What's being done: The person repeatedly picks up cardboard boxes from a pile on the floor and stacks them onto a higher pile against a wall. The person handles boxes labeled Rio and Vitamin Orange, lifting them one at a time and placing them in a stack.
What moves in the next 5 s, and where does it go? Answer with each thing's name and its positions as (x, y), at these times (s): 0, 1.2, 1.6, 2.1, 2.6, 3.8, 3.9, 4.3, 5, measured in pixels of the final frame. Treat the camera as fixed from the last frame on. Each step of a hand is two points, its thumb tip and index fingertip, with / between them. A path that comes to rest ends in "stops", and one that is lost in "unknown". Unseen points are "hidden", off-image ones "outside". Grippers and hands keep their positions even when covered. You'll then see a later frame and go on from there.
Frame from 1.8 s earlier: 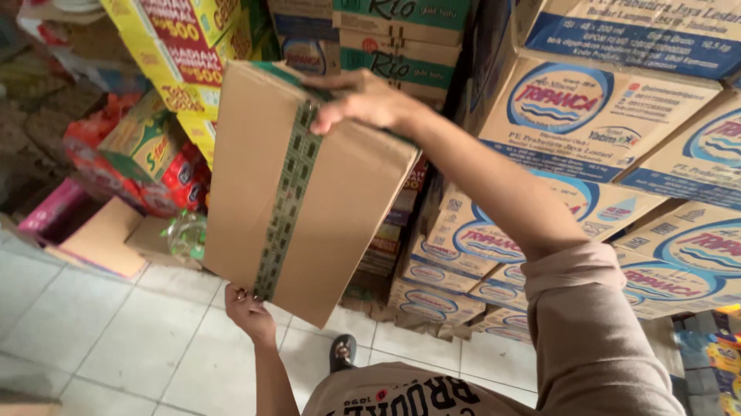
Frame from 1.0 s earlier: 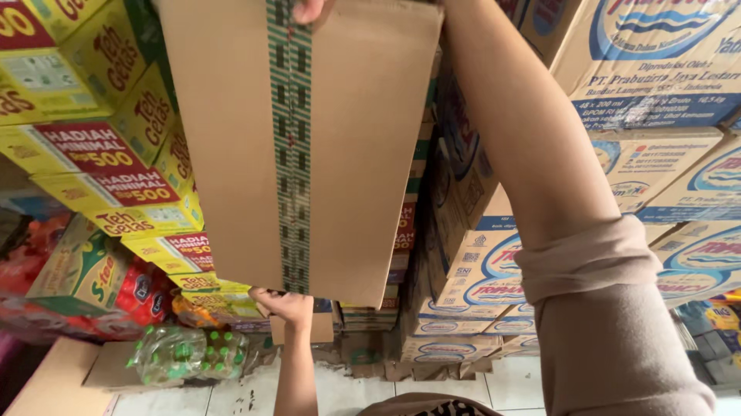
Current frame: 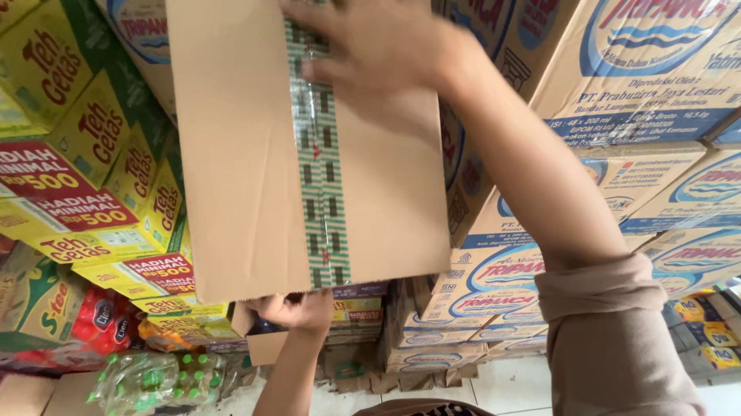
Rio cardboard box with green tape: (313, 136) (299, 18) outside outside outside hidden hidden hidden hidden
left hand: (326, 259)/(299, 265) (342, 17)/(256, 20) outside outside outside (376, 270)/(368, 249) (381, 289)/(370, 267) (414, 379)/(394, 364) outside
right hand: (317, 92)/(298, 14) (327, 106)/outside (333, 65)/outside (324, 44)/outside (327, 40)/outside (383, 288)/(373, 244) (387, 302)/(372, 263) (423, 383)/(403, 365) outside

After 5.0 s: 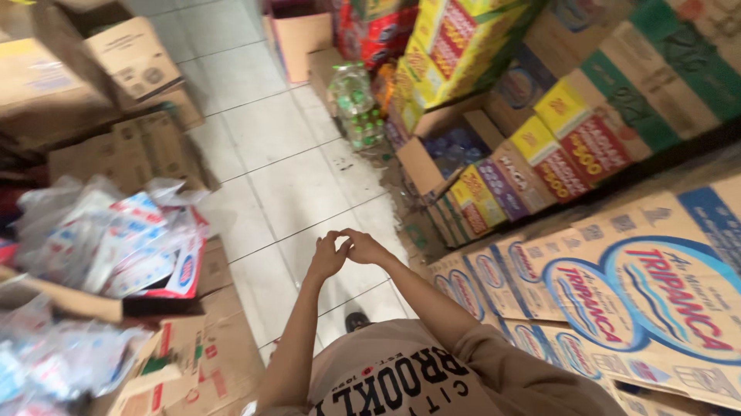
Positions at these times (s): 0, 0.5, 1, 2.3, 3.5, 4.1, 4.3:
left hand: (348, 243)/(340, 235) (259, 324)/(250, 313) (183, 411)/(173, 404) outside outside outside outside
right hand: (349, 249)/(339, 234) (262, 329)/(252, 312) outside/(168, 407) outside outside outside outside

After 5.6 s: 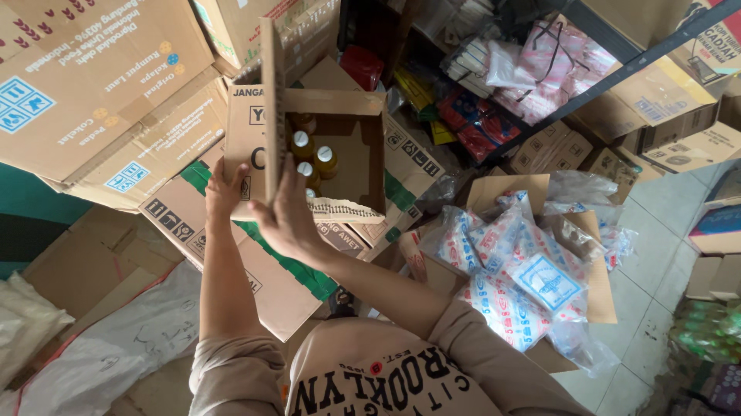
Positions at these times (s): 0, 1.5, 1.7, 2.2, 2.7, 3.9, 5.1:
Vitamin Orange cardboard box: (303, 150) (324, 150) (323, 153) (323, 170) (317, 172) (359, 216) (538, 352)
left hand: (245, 165)/(229, 158) (256, 159)/(247, 150) (240, 156)/(253, 152) (239, 158)/(264, 157) (234, 160)/(262, 161) (286, 171)/(312, 178) (497, 260)/(503, 272)
right hand: (251, 203)/(290, 153) (395, 179)/(408, 170) (393, 165)/(384, 166) unknown

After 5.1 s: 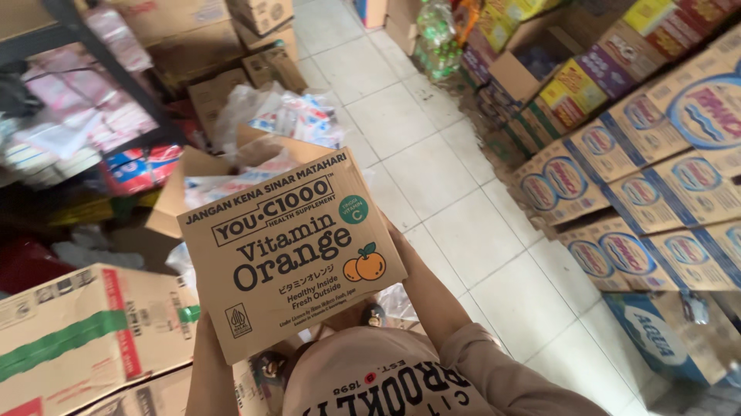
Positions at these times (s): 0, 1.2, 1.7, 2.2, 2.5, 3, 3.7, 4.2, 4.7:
Vitamin Orange cardboard box: (292, 253) (395, 160) (400, 96) (406, 49) (415, 28) outside outside outside outside
left hand: (207, 256)/(234, 246) (338, 135)/(352, 138) (349, 71)/(361, 77) (356, 30)/(365, 36) (371, 7)/(379, 14) outside outside outside outside

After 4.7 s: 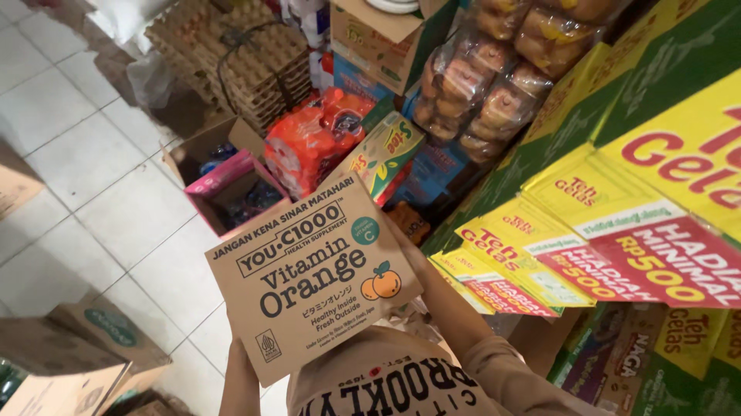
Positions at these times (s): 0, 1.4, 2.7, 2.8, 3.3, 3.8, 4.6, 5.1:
Vitamin Orange cardboard box: (311, 275) (334, 161) (333, 132) (333, 134) (330, 135) (332, 128) (346, 102) (351, 103)
left hand: (252, 282)/(264, 272) (273, 131)/(290, 133) (296, 84)/(307, 102) (295, 82)/(307, 100) (287, 87)/(299, 105) (274, 87)/(288, 109) (295, 91)/(288, 85) (305, 97)/(294, 82)
right hand: (390, 211)/(370, 211) (386, 169)/(374, 168) (371, 165)/(364, 163) (371, 165)/(365, 163) (378, 164)/(374, 162) (392, 153)/(394, 150) (391, 148)/(397, 146) (395, 156)/(397, 153)

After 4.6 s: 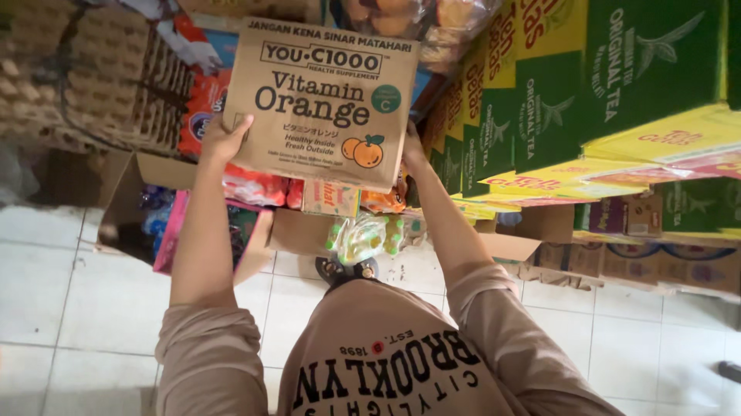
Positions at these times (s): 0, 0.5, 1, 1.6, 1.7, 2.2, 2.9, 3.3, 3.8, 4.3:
Vitamin Orange cardboard box: (320, 102) (327, 102) (340, 133) (371, 151) (374, 146) (383, 148) (370, 164) (354, 164) (328, 183) (315, 178)
left hand: (251, 118)/(233, 110) (266, 120)/(240, 105) (262, 141)/(271, 142) (292, 154)/(309, 144) (293, 149)/(310, 136) (300, 150)/(313, 147) (300, 169)/(289, 163) (320, 187)/(305, 159) (340, 233)/(337, 205) (319, 223)/(311, 201)
right hand: (393, 124)/(396, 114) (402, 132)/(401, 124) (413, 151)/(403, 146) (449, 165)/(435, 158) (455, 164)/(440, 157) (456, 168)/(439, 162) (461, 182)/(444, 177) (444, 205)/(432, 199) (414, 243)/(403, 226) (385, 244)/(384, 237)

